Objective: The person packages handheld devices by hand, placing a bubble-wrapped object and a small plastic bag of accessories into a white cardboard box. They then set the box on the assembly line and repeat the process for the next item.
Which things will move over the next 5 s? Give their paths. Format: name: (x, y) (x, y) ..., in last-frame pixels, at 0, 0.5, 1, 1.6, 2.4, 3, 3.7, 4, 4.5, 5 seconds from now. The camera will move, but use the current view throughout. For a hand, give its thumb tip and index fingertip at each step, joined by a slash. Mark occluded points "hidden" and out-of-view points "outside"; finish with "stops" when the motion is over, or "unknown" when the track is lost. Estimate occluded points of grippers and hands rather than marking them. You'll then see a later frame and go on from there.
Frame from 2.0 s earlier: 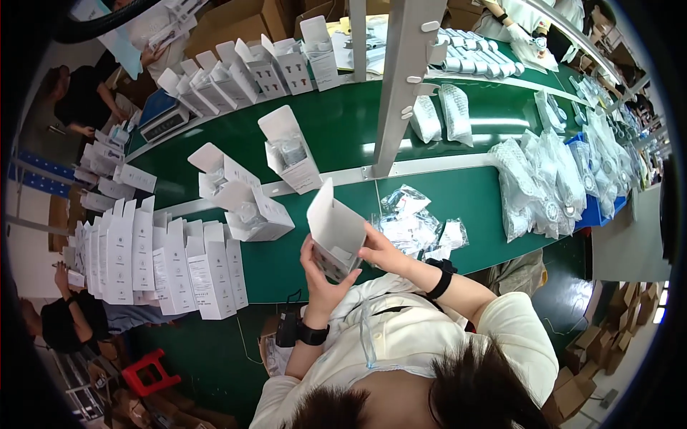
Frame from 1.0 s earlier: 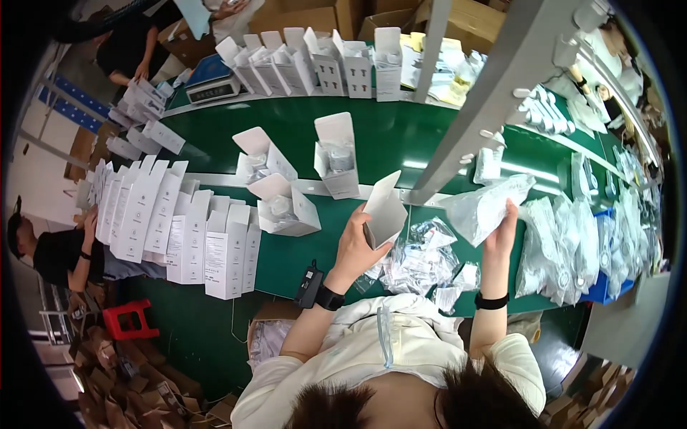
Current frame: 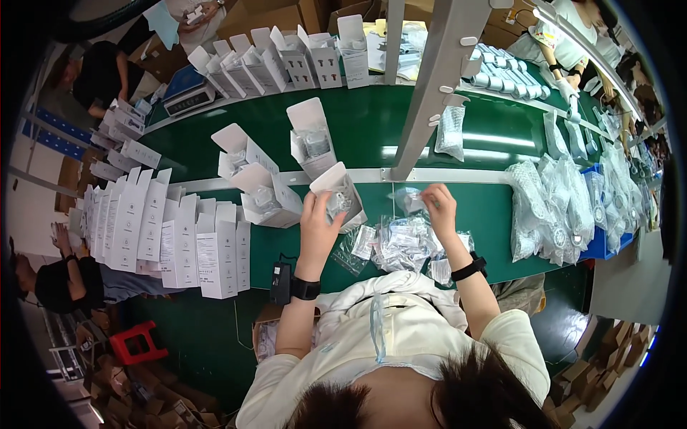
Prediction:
white cardboard box: (338, 198) (330, 200) (367, 171) (333, 78) (277, 100) stops
white cardboard box: (312, 138) (312, 138) (312, 138) (312, 138) (274, 104) (235, 120) stops
white cardboard box: (243, 152) (243, 152) (243, 152) (242, 153) (199, 121) stops
white cardboard box: (267, 196) (267, 196) (267, 196) (267, 196) (267, 196) (303, 162) (320, 107) stops
white cardboard box: hidden hidden hidden hidden hidden hidden (213, 253) (213, 258) (353, 210) (359, 222)
bubble-wrapped device: (451, 131) (451, 131) (451, 131) (451, 131) (451, 131) (451, 131) (417, 127) (452, 193) (381, 217) (386, 164)
small plastic accessory bag: (410, 199) (343, 211) (374, 184) (345, 93) hidden hidden hidden hidden hidden hidden
left hand: (342, 212)/(326, 197) (330, 202)/(326, 202) (312, 197)/(300, 179) (230, 159)/(230, 158) (209, 200)/(203, 190) (331, 203)/(318, 181) (262, 215)/(236, 197) (239, 258)/(213, 234) (353, 241)/(321, 196) (371, 233)/(343, 192)
right hand: (422, 203)/(422, 195) (361, 225)/(348, 218) (368, 209)/(415, 158) (332, 102)/(371, 79) (272, 138)/(301, 98) (379, 201)/(375, 198) (426, 129)/(432, 120) (466, 187)/(456, 182) (381, 208)/(386, 175) (400, 167)/(430, 155)

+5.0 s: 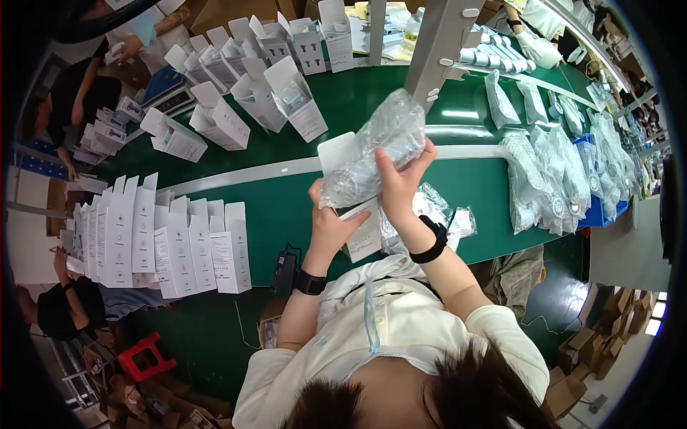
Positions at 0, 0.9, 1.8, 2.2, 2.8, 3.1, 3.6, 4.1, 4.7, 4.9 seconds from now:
white cardboard box: (352, 209) (325, 175) (352, 180) (360, 184) (354, 176) (390, 90) (383, 99) stops
white cardboard box: (231, 252) (231, 252) (231, 252) (231, 252) (258, 244) (340, 206) (351, 216) (383, 187) (406, 175) (396, 164)
bubble-wrapped device: (374, 150) (322, 182) hidden hidden hidden hidden hidden hidden hidden hidden
bubble-wrapped device: (500, 100) (500, 100) (500, 100) (500, 100) (500, 100) (500, 100) (493, 107) (444, 92) (533, 122) (478, 152)
small plastic accessory bag: hidden (368, 229) (340, 192) (348, 196) (335, 195) (362, 108) hidden hidden hidden hidden
left hand: (365, 220)/(333, 181) (343, 199)/(297, 183) (327, 202)/(325, 200) (329, 205)/(328, 204) (266, 256)/(248, 231) (337, 230)/(321, 201) (346, 213)/(332, 189) (382, 207)/(375, 172) (412, 196)/(391, 176) (399, 195)/(376, 179)
right hand: (389, 150)/(419, 135) (368, 206)/(359, 188) (355, 187)/(351, 180) (358, 199)/(358, 189) (350, 216)/(347, 159) (356, 137)/(379, 97) (470, 120)/(485, 118) (439, 111)/(444, 99) (435, 165)/(476, 145) (437, 176)/(440, 160)

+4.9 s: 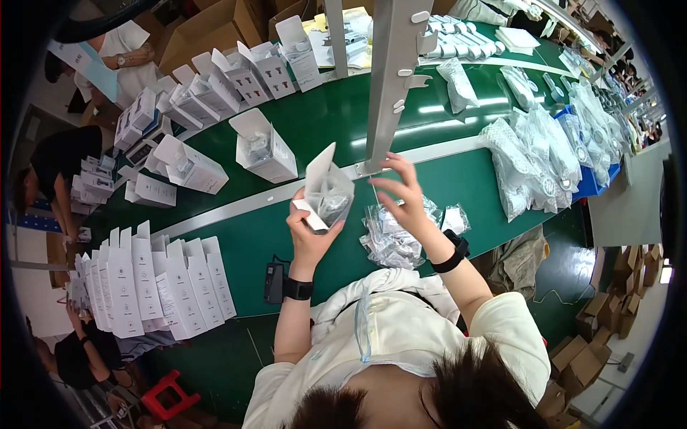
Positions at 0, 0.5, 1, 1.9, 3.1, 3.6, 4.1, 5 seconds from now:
white cardboard box: (263, 146) (263, 146) (263, 146) (263, 146) (263, 146) (263, 146) (192, 147) (161, 171)
white cardboard box: (325, 191) (297, 211) (299, 209) (289, 212) (209, 146) stops
white cardboard box: hidden hidden hidden hidden (315, 238) (317, 237) (317, 237) (338, 240)
bubble-wrapped device: (331, 198) (299, 214) hidden hidden hidden hidden hidden hidden
bubble-wrapped device: (457, 85) (457, 85) (457, 85) (457, 85) (457, 85) (363, 72) (401, 115) (319, 193)
small plastic accessory bag: hidden (404, 193) (322, 203) (315, 211) hidden hidden hidden hidden
left hand: (339, 221)/(303, 213) (316, 225)/(286, 212) (298, 212)/(292, 209) (195, 249)/(172, 247) (312, 233)/(279, 213) (263, 202)/(226, 207) (222, 165)/(187, 178) (343, 236)/(319, 208)
right hand: (377, 193)/(374, 176) (416, 189)/(419, 182) (340, 200)/(326, 178) (330, 228)/(308, 195) (433, 121)/(440, 116) (390, 99)/(404, 81) (447, 131)/(440, 130) (371, 168)/(386, 143)

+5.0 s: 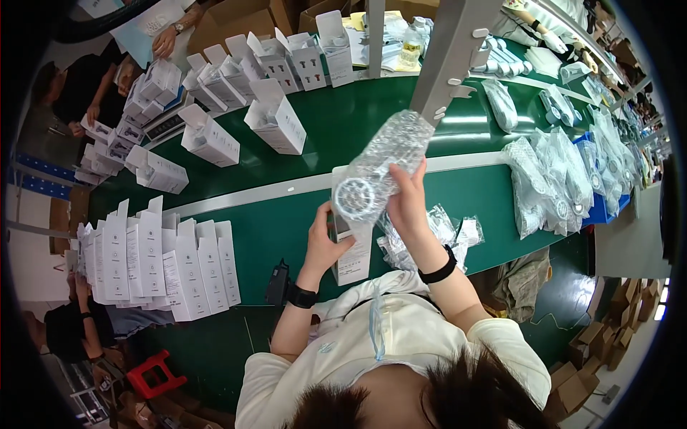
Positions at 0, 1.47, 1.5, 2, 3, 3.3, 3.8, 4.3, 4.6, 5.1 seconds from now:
white cardboard box: (351, 238) (314, 215) (314, 216) (308, 197) (254, 131) stops
white cardboard box: (148, 249) (148, 249) (148, 249) (151, 246) (321, 222) (328, 213) (360, 201) (356, 182) (323, 207) (324, 207)
bubble-wrapped device: (500, 104) (500, 104) (500, 104) (500, 104) (468, 104) (448, 110) (478, 169) (365, 189) (327, 208) (318, 209)
small plastic accessory bag: hidden (318, 226) (319, 226) (314, 206) (314, 109) (314, 109) hidden hidden hidden hidden
small plastic accessory bag: hidden hidden hidden hidden hidden hidden hidden hidden (398, 224) (383, 202)
left hand: (356, 235)/(336, 204) (311, 218)/(306, 218) (310, 220)/(304, 218) (160, 265)/(136, 242) (322, 219)/(304, 203) (331, 223)/(310, 193) (365, 224)/(344, 193) (371, 214)/(339, 196) (338, 225)/(311, 209) (324, 222)/(316, 217)
right hand: (395, 168)/(411, 146) (346, 245)/(339, 233) (348, 245)/(340, 233) (325, 227)/(325, 165) (467, 116)/(475, 103) (453, 115)/(459, 96) (482, 160)/(481, 145) (373, 200)/(375, 170) (398, 233)/(391, 214) (395, 201)/(400, 190)

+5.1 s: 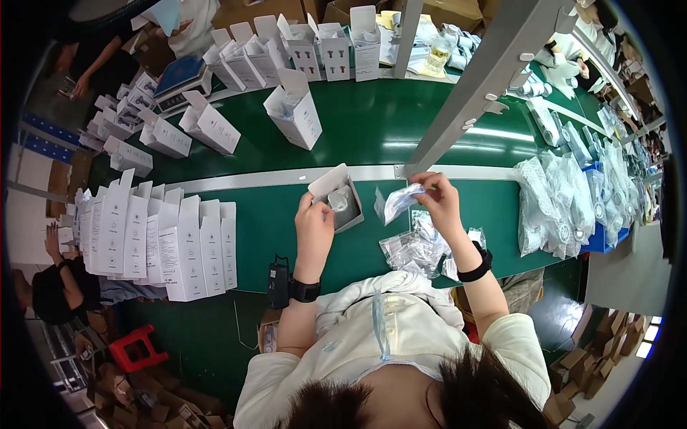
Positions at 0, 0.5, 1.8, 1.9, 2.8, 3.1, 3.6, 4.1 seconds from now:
white cardboard box: (337, 199) (336, 199) (347, 113) (363, 86) (291, 101) stops
white cardboard box: (181, 252) (181, 252) (290, 225) (314, 232) (339, 228) (355, 203) (361, 205) (337, 204)
bubble-wrapped device: hidden hidden hidden hidden (505, 202) (503, 208) (400, 176) (340, 206)
small plastic accessory bag: (398, 202) (340, 211) (344, 125) (356, 97) hidden hidden hidden hidden
left hand: (334, 215)/(327, 208) (326, 205)/(323, 203) (294, 246)/(275, 222) (311, 250)/(297, 224) (332, 225)/(321, 195) (359, 221)/(346, 194) (373, 228)/(347, 210) (348, 232)/(321, 212)
right hand: (410, 203)/(416, 193) (356, 222)/(345, 208) (338, 149)/(365, 110) (345, 120)/(378, 90) (501, 193)/(515, 178) (501, 194)/(517, 176) (405, 169)/(427, 151) (437, 229)/(440, 211)

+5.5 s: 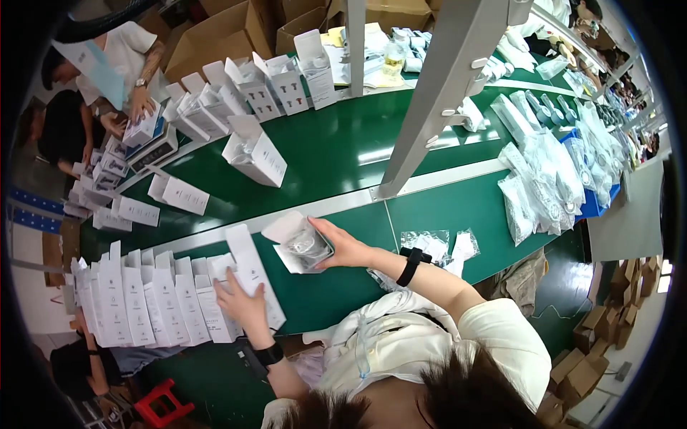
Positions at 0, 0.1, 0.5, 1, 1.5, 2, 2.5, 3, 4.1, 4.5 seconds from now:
white cardboard box: (298, 242) (312, 203) (347, 123) (275, 153) stops
white cardboard box: (249, 281) (282, 278) (304, 283) (302, 237) (311, 227) (336, 231) (344, 248) (320, 231) (324, 236) (314, 154)
white cardboard box: hidden hidden hidden hidden (260, 297) (260, 297) (260, 297) (260, 297) (263, 290) (302, 262)
bubble-wrapped device: (470, 115) (470, 115) (470, 115) (470, 115) (415, 108) (454, 171) (352, 227) (319, 241) hidden hidden
small plastic accessory bag: (306, 247) (313, 209) hidden hidden hidden hidden hidden hidden hidden hidden
small plastic accessory bag: hidden hidden hidden hidden hidden hidden hidden hidden (328, 241) (318, 159)
left hand: (259, 290)/(226, 270) (292, 283)/(259, 263) (303, 279)/(278, 264) (305, 258)/(268, 238) (326, 252)/(293, 224) (351, 249)/(316, 228) (364, 260)/(326, 237) (338, 251)/(304, 240) (275, 282)/(254, 262) (304, 267)/(286, 247)
right hand: (319, 268)/(309, 213) (315, 235)/(325, 179) (336, 167)/(363, 132) (454, 124)/(466, 111) (421, 115)/(425, 106) (460, 175)/(455, 153) (362, 212)/(378, 163) (383, 262)/(377, 241) (343, 263)/(328, 224) (317, 191)/(332, 140)

